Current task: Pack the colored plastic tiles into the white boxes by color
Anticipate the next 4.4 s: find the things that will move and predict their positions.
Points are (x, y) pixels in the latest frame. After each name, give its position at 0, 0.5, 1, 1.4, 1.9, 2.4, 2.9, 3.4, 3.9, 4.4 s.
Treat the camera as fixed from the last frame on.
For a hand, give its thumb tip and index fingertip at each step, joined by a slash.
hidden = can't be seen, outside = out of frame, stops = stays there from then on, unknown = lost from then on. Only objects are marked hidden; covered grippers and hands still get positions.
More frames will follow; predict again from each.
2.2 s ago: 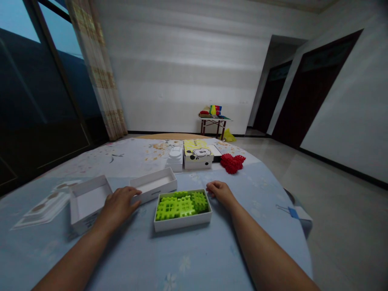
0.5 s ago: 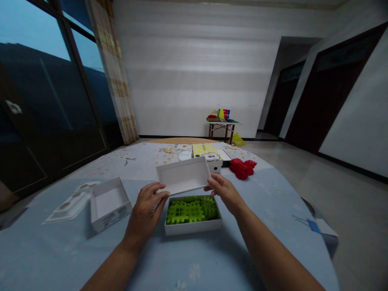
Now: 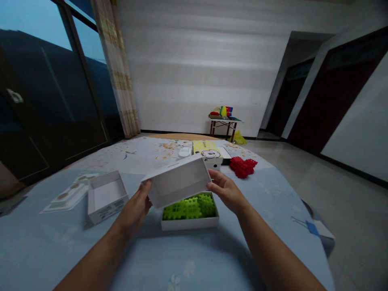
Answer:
white iPhone box lid: (178, 181) (184, 186) (192, 193) (192, 200) (191, 201) (190, 202) (190, 203) (189, 204) stops
white box base with green tiles: (190, 213) (190, 213) (190, 213) (190, 213) (190, 213) (190, 213) (188, 226) (190, 226) hidden hidden
left hand: (150, 180)/(157, 176) (155, 186)/(158, 171) (168, 207)/(166, 176) (167, 220)/(162, 178) (168, 218)/(163, 179) (166, 223)/(169, 184) (167, 225)/(169, 186) (169, 225)/(169, 185) (170, 222)/(168, 185) (170, 218)/(165, 184)
right hand: (208, 186)/(203, 171) (211, 199)/(203, 180) (213, 194)/(207, 177) (214, 213)/(210, 180) (214, 216)/(213, 181) (213, 220)/(213, 180) (213, 221)/(212, 182) (215, 224)/(216, 179) (215, 226)/(212, 180) (218, 228)/(211, 181)

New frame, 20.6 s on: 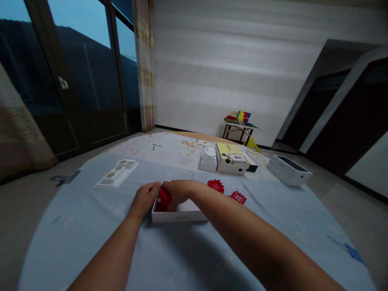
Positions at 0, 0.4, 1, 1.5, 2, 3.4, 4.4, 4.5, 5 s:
stack of red square tiles: (163, 199) (166, 200) (167, 205) (166, 205) (170, 206) stops
red four-pane window tile: (238, 197) (238, 197) (238, 197) (238, 197) (238, 197) (252, 200) (253, 197) (255, 195) (248, 198)
left hand: (161, 182)/(164, 188) (162, 183)/(163, 192) (162, 183)/(162, 195) (169, 188)/(169, 189) (166, 185)/(166, 189) (164, 185)/(162, 188) (164, 185)/(163, 187) (165, 186)/(162, 187) (169, 188)/(166, 189)
right hand: (172, 214)/(162, 192) (174, 215)/(162, 193) (177, 198)/(173, 186) (176, 205)/(172, 205) (237, 183)/(231, 176) (254, 192)/(253, 198) (250, 201)/(247, 190) (252, 197)/(250, 186) (243, 202)/(240, 191)

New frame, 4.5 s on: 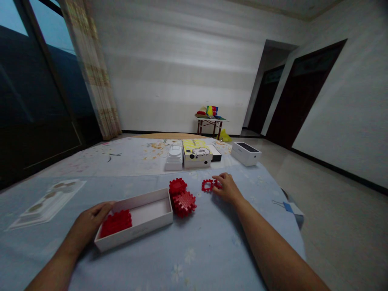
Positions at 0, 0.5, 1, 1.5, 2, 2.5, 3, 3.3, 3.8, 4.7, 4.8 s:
red open-frame tile: (207, 186) (205, 187) (206, 183) (168, 192) (118, 209) (118, 219) (118, 223) stops
red four-pane window tile: (216, 185) (211, 189) (214, 186) (179, 195) (180, 194) (184, 198) (152, 203) (131, 208) (149, 202) (145, 219) (145, 219)
left hand: (114, 204)/(116, 205) (120, 205)/(121, 206) (111, 197)/(109, 190) (175, 202)/(168, 181) (125, 219)/(130, 192) (119, 238)/(126, 215) (100, 183)/(106, 186) (94, 199)/(102, 201) (100, 198)/(108, 202) (106, 199)/(111, 202) (106, 199)/(112, 203)
right hand: (214, 188)/(212, 178) (207, 195)/(205, 185) (209, 189)/(208, 180) (176, 207)/(171, 188) (176, 205)/(176, 183) (174, 211)/(172, 190) (142, 222)/(145, 194) (118, 227)/(123, 204) (145, 218)/(139, 200) (182, 202)/(188, 179) (179, 213)/(189, 183)

